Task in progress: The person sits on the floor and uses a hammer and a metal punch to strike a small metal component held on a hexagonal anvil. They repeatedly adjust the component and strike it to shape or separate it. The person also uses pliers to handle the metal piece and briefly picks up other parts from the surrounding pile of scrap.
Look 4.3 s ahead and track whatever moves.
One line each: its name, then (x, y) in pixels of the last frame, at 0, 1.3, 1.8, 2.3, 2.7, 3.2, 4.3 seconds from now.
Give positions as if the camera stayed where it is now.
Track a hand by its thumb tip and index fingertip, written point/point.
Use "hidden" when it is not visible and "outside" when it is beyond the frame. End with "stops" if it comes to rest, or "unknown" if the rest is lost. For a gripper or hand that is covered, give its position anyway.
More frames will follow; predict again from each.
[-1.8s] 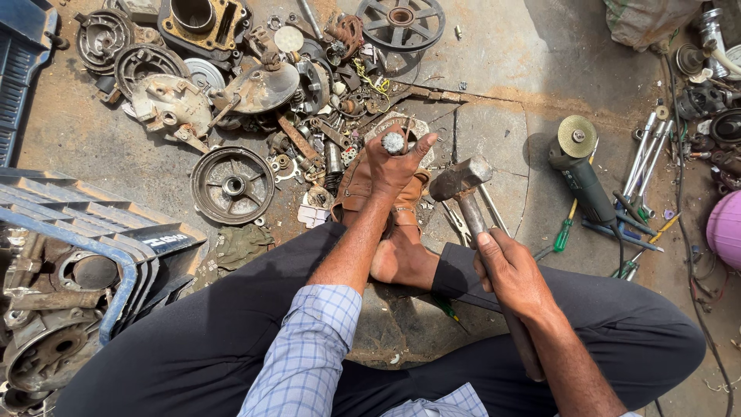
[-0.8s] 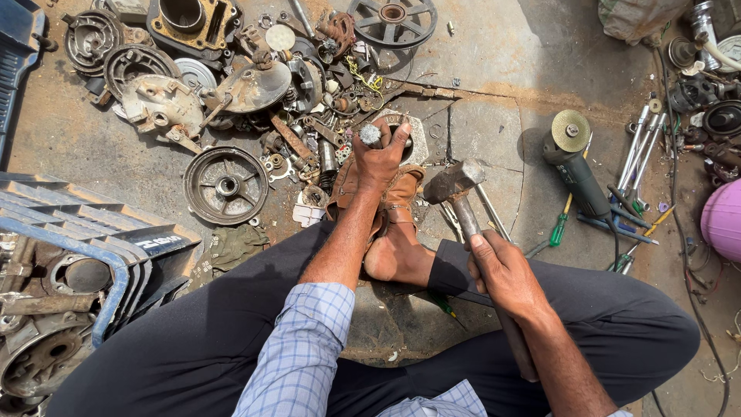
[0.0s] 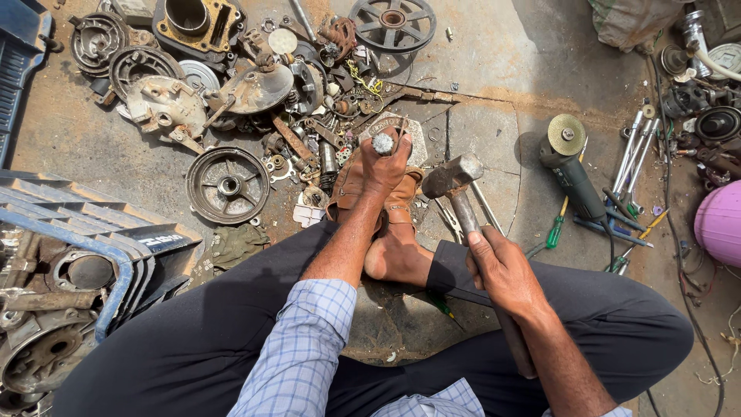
steel-handled sledge hammer: (467, 218) (431, 160) (520, 175) (480, 179) (466, 175) (434, 160) (541, 246)
steel chisel punch: (384, 147) (405, 155) (381, 135) (381, 140) (394, 145) (403, 153) (382, 109)
left hand: (408, 136)/(402, 149) (420, 141)/(416, 147) (404, 126)/(405, 133) (404, 129)/(399, 137) (409, 145)/(403, 144) (420, 146)/(415, 152) (412, 102)/(399, 117)
right hand: (471, 231)/(472, 258) (430, 173)/(461, 189) (528, 190)/(517, 220) (491, 194)/(492, 230) (474, 190)/(473, 219) (434, 170)/(465, 186) (534, 263)/(529, 278)

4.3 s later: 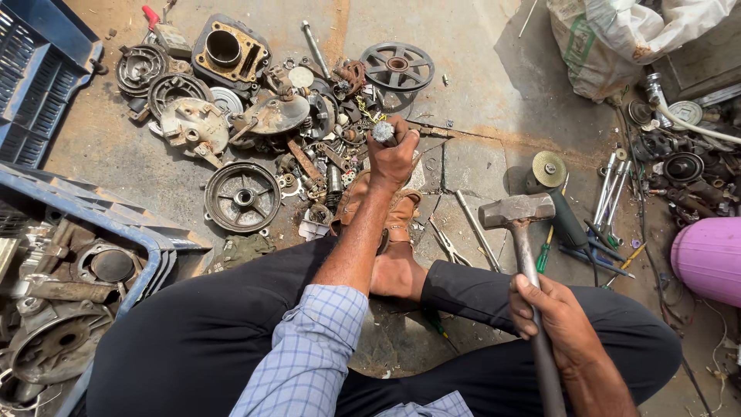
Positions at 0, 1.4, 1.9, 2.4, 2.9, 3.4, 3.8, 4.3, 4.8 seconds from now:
steel-handled sledge hammer: (526, 261) (485, 200) stops
steel chisel punch: (387, 137) (332, 166) (346, 173) (351, 177) (353, 172) (358, 170) (370, 170) (378, 168) (384, 171)
left hand: (413, 132)/(402, 144) (331, 147)/(321, 163) (360, 161)/(347, 172) (366, 167)/(355, 177) (372, 167)/(359, 175) (379, 164)/(367, 174) (394, 165)/(384, 175) (396, 171)/(400, 173) (400, 169)/(400, 170)
right hand: (520, 275)/(516, 290) (394, 172)/(411, 180) (385, 165)/(401, 172) (389, 163)/(403, 170) (387, 167)/(396, 171) (390, 169)/(397, 173) (390, 170)/(396, 169) (424, 175)/(426, 180) (469, 213)/(490, 220)

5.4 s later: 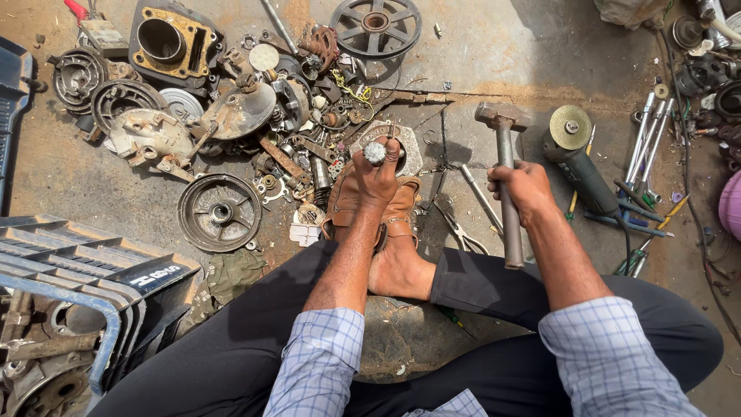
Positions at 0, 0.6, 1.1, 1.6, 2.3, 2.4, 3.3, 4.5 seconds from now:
steel-handled sledge hammer: (506, 156) (474, 191) (458, 199) (673, 254) (536, 190) (514, 194) (500, 154) (494, 171)
steel chisel punch: (375, 155) (386, 160) (398, 162) (407, 159) (354, 146) (358, 145) (350, 158) (358, 168)
left hand: (396, 138)/(395, 154) (405, 142)/(393, 165) (414, 154)/(413, 152) (420, 149)/(417, 158) (371, 123)/(380, 130) (375, 121)/(367, 127) (376, 137)/(364, 161) (384, 152)/(372, 173)
right hand: (490, 170)/(492, 170) (462, 234)/(474, 200) (457, 245)/(471, 183) (702, 263)/(679, 167) (562, 223)/(531, 195) (543, 228)/(516, 200) (496, 172)/(511, 159) (382, 154)/(398, 157)

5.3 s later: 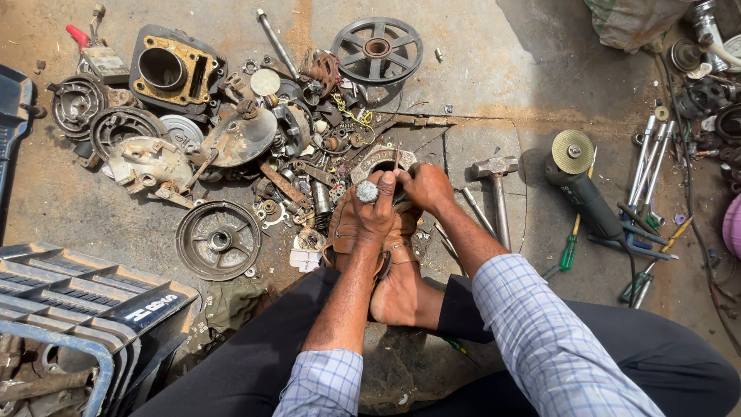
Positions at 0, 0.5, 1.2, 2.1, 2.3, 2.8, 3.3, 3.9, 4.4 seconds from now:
steel-handled sledge hammer: (499, 197) (499, 198) (560, 200) (648, 220) (738, 249) (579, 237) (539, 254) (493, 258) (459, 237)
steel chisel punch: (370, 193) (370, 192) (402, 195) (419, 192) (421, 189) (365, 171) (367, 173) (374, 174) (379, 172)
left hand: (391, 174)/(392, 183) (384, 175)/(391, 158) (422, 179)/(406, 173) (424, 191)/(420, 191) (426, 188)/(423, 187) (394, 155)/(396, 165) (392, 163)/(393, 174) (397, 154)/(392, 166) (402, 153)/(393, 168)
right hand: (390, 169)/(408, 181) (482, 215)/(510, 222) (539, 241)/(536, 235) (672, 278)/(603, 265) (666, 320)/(616, 266) (606, 280)/(556, 286) (562, 281)/(526, 291) (517, 289)/(493, 303) (471, 270)/(476, 289)

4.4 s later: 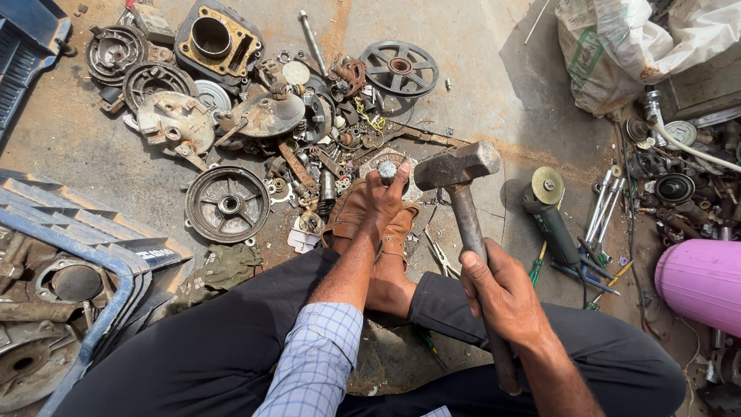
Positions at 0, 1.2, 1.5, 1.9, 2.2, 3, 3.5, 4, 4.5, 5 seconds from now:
steel-handled sledge hammer: (469, 220) (460, 204) (586, 170) (483, 215) (492, 220) (461, 198) (463, 186) (466, 195) stops
steel chisel punch: (387, 174) (418, 197) (411, 184) (373, 168) (367, 167) (365, 172) (365, 177) (362, 185) (370, 187) (364, 182)
left hand: (410, 160)/(399, 173) (427, 186)/(422, 195) (420, 177)/(418, 185) (399, 151)/(395, 172) (392, 148)/(392, 168) (388, 154)/(387, 177) (388, 162)/(389, 165) (385, 170)/(383, 192) (394, 171)/(394, 189) (385, 165)/(383, 170)
right hand: (470, 254)/(469, 276) (476, 223)/(480, 249) (595, 230)/(552, 235) (504, 242)/(493, 272) (512, 247)/(496, 276) (461, 205)/(474, 218) (432, 174)/(448, 186) (391, 172)/(406, 181) (387, 169)/(402, 183) (457, 195)/(477, 206)

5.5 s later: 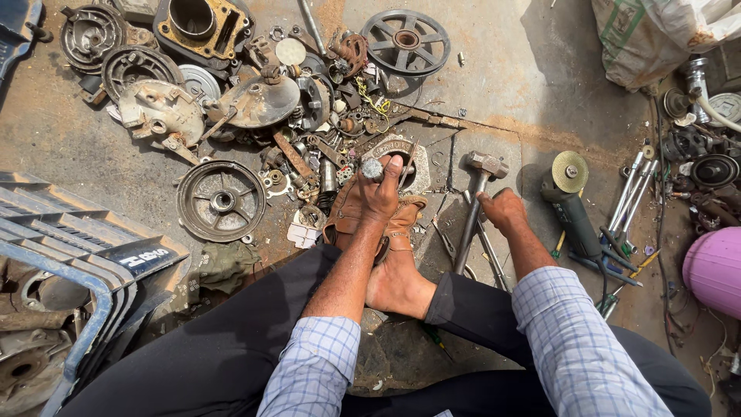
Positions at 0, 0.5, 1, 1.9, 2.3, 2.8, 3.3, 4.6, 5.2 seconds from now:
steel-handled sledge hammer: (476, 197) (497, 192) (484, 232) (578, 199) outside outside (527, 241) (464, 176) (481, 180)
steel chisel punch: (374, 173) (384, 173) (401, 179) (424, 181) (425, 181) (425, 183) (379, 159) (351, 174) (347, 156)
left hand: (399, 152)/(393, 152) (410, 156)/(416, 135) (417, 162)/(411, 159) (434, 170)/(431, 178) (439, 170)/(433, 182) (440, 174)/(434, 180) (407, 142)/(411, 158) (338, 142)/(347, 169) (354, 111)/(357, 141)
right hand: (472, 193)/(492, 202) (483, 189)/(485, 195) (477, 272)/(477, 269) (552, 244)/(556, 227) outside/(738, 273) outside (545, 265)/(515, 288) (423, 190)/(433, 185) (426, 179)/(428, 177)

